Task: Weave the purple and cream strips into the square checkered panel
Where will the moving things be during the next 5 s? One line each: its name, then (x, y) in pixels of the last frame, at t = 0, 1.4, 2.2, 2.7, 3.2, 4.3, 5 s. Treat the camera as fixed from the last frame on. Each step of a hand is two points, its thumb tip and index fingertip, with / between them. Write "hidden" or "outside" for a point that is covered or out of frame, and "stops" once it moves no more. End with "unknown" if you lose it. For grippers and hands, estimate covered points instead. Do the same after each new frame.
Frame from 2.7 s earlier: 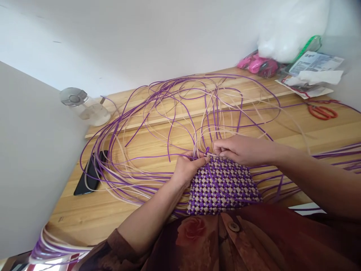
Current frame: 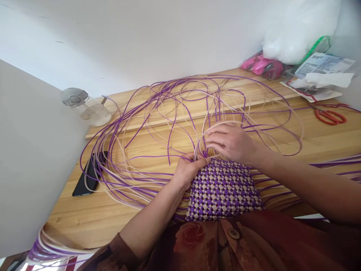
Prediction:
cream weaving strip: hidden hidden (195, 154) (193, 158) (191, 162) (205, 159) (181, 160)
right hand: (209, 145)/(206, 146) (208, 153)/(199, 154) (200, 156)/(204, 158) unknown

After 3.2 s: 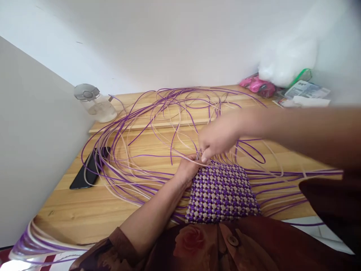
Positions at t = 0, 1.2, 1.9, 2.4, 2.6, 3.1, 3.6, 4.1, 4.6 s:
cream weaving strip: (195, 161) (216, 152) (185, 159) (184, 159) hidden hidden hidden hidden hidden
right hand: (197, 144)/(208, 148) (186, 121)/(193, 138) (204, 157)/(203, 159) (195, 157)/(194, 163) (195, 155)/(199, 159) (210, 162)/(213, 165) (218, 177)/(225, 181) (218, 175)/(221, 180) (213, 175)/(219, 183)

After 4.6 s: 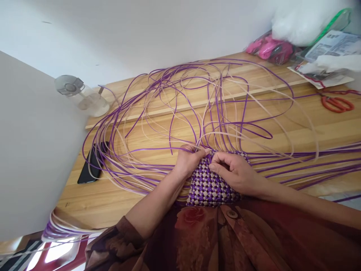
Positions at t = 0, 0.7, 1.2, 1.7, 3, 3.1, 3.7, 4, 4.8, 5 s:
left hand: (212, 149)/(208, 153) (211, 146)/(204, 150) (211, 149)/(207, 151) (210, 150)/(207, 151) (213, 151)/(205, 150) (213, 151)/(205, 150) (212, 149)/(205, 150) (212, 150)/(205, 149) (212, 146)/(207, 145) (212, 145)/(205, 147)
right hand: (211, 163)/(218, 170) (212, 103)/(213, 107) (213, 140)/(211, 144) (213, 133)/(210, 137) (207, 134)/(201, 140) (207, 133)/(204, 138) (221, 138)/(219, 143) (210, 143)/(212, 150) (211, 141)/(215, 145) (210, 142)/(218, 148)

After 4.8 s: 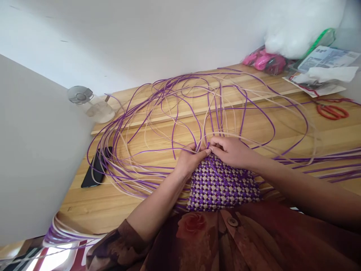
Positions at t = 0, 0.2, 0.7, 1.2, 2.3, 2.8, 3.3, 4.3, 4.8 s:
purple weaving strip: hidden hidden hidden hidden (217, 149) hidden hidden (198, 149) (187, 146)
right hand: (211, 147)/(215, 151) (210, 148)/(218, 154) (217, 168)/(219, 162) (213, 143)/(209, 146) (222, 149)/(223, 152) unknown

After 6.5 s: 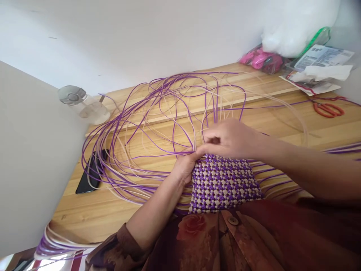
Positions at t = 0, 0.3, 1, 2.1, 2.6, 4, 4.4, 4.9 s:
purple and cream woven panel: (223, 182) (224, 186) (224, 182) (218, 185) (220, 189) (224, 180) (224, 180) (222, 177)
purple weaving strip: (186, 154) (208, 156) hidden hidden hidden hidden hidden hidden
right hand: (198, 150)/(210, 150) (213, 158)/(212, 155) (202, 145)/(207, 149) (216, 170)/(219, 173) (207, 161)/(212, 172) (199, 143)/(205, 147) (196, 143)/(203, 150) unknown

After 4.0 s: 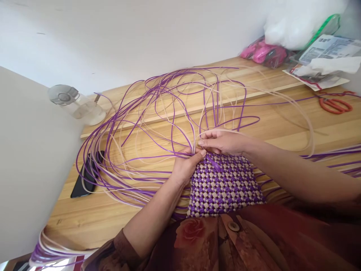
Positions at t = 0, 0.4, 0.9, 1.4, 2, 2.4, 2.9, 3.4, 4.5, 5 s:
purple and cream woven panel: (224, 184) (224, 183) (222, 181) (222, 182) (222, 192) (224, 191) (224, 190) (221, 191) (220, 187) (218, 186)
left hand: (208, 152)/(204, 156) (208, 152)/(204, 156) (205, 146)/(204, 154) (194, 140)/(201, 153) (203, 173)/(204, 161) (202, 171)/(202, 162) (204, 173)/(201, 161) (202, 175)/(201, 167) (204, 168)/(199, 159) (202, 163)/(201, 157)

